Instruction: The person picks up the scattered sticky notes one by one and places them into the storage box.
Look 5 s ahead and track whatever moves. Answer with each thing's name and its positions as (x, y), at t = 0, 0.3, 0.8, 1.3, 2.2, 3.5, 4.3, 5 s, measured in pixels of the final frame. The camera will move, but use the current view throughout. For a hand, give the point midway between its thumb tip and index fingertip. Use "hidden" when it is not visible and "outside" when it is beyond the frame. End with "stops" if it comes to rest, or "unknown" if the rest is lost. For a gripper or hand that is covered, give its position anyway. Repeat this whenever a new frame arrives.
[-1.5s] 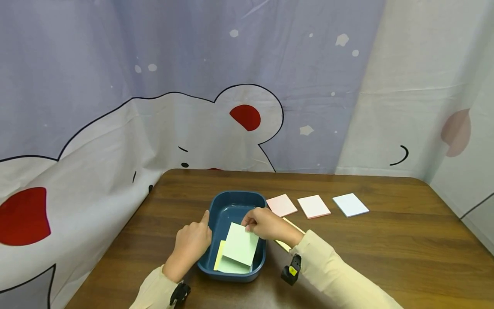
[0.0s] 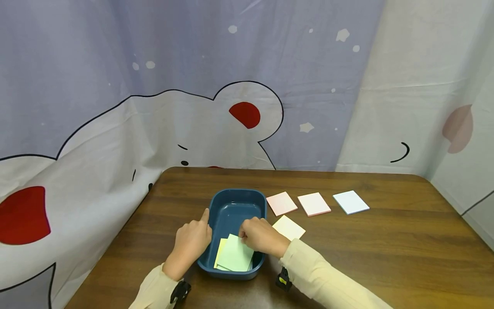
right hand: (244, 239) (248, 238) (248, 238) (249, 238) (240, 229) (301, 232) (294, 237) (293, 236)

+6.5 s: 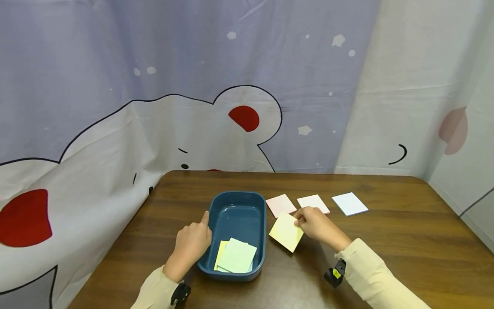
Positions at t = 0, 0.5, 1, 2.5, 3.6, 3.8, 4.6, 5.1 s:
yellow sticky note pad: (287, 227) (286, 218) (277, 208) (236, 220) (239, 225) stops

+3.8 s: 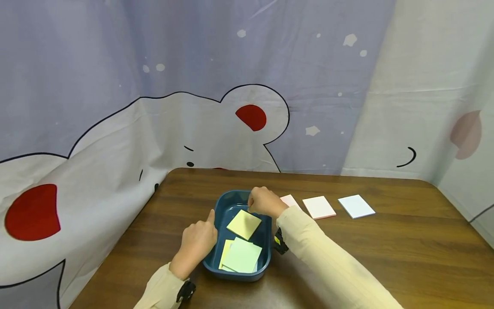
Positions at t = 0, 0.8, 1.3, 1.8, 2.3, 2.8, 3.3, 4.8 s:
pink sticky note pad: (319, 207) (319, 207) (319, 207) (319, 207) (319, 207) (318, 206) (315, 206) (310, 192)
right hand: (249, 209) (278, 196) (309, 200) (324, 211) (324, 213) (323, 213) (322, 213) (320, 186)

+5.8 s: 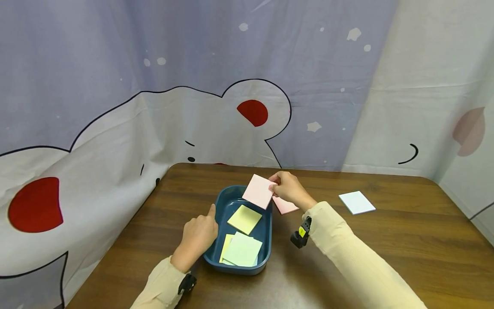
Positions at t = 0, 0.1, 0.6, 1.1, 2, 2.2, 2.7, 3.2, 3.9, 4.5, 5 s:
pink sticky note pad: (259, 191) (256, 193) (244, 202) (240, 211) (240, 216) stops
right hand: (269, 184) (266, 186) (254, 193) (249, 202) (251, 206) (250, 207) (251, 201) (273, 192) (318, 189) (354, 195) (359, 205)

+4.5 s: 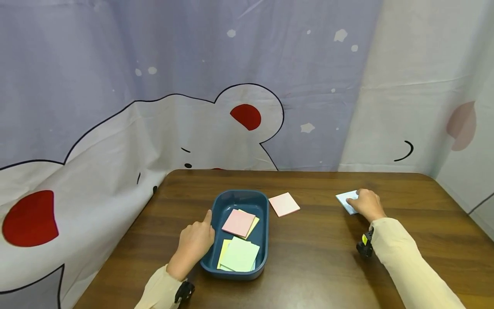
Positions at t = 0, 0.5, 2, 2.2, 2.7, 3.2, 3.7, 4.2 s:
light blue sticky note pad: (352, 202) (352, 201) (353, 201) (353, 202) (350, 200) (328, 192) (309, 189) (282, 190)
right hand: (350, 195) (355, 205) (360, 207) (361, 206) (360, 198) (338, 189) (319, 184) (293, 184)

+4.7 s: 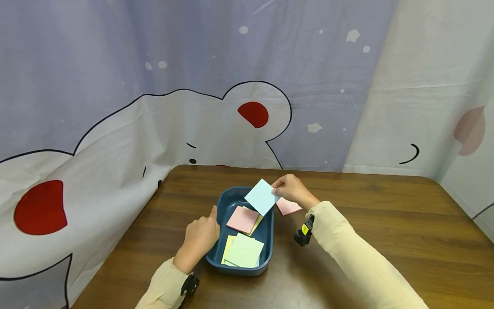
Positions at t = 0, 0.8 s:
light blue sticky note pad: (262, 197) (245, 213)
right hand: (272, 190) (253, 203)

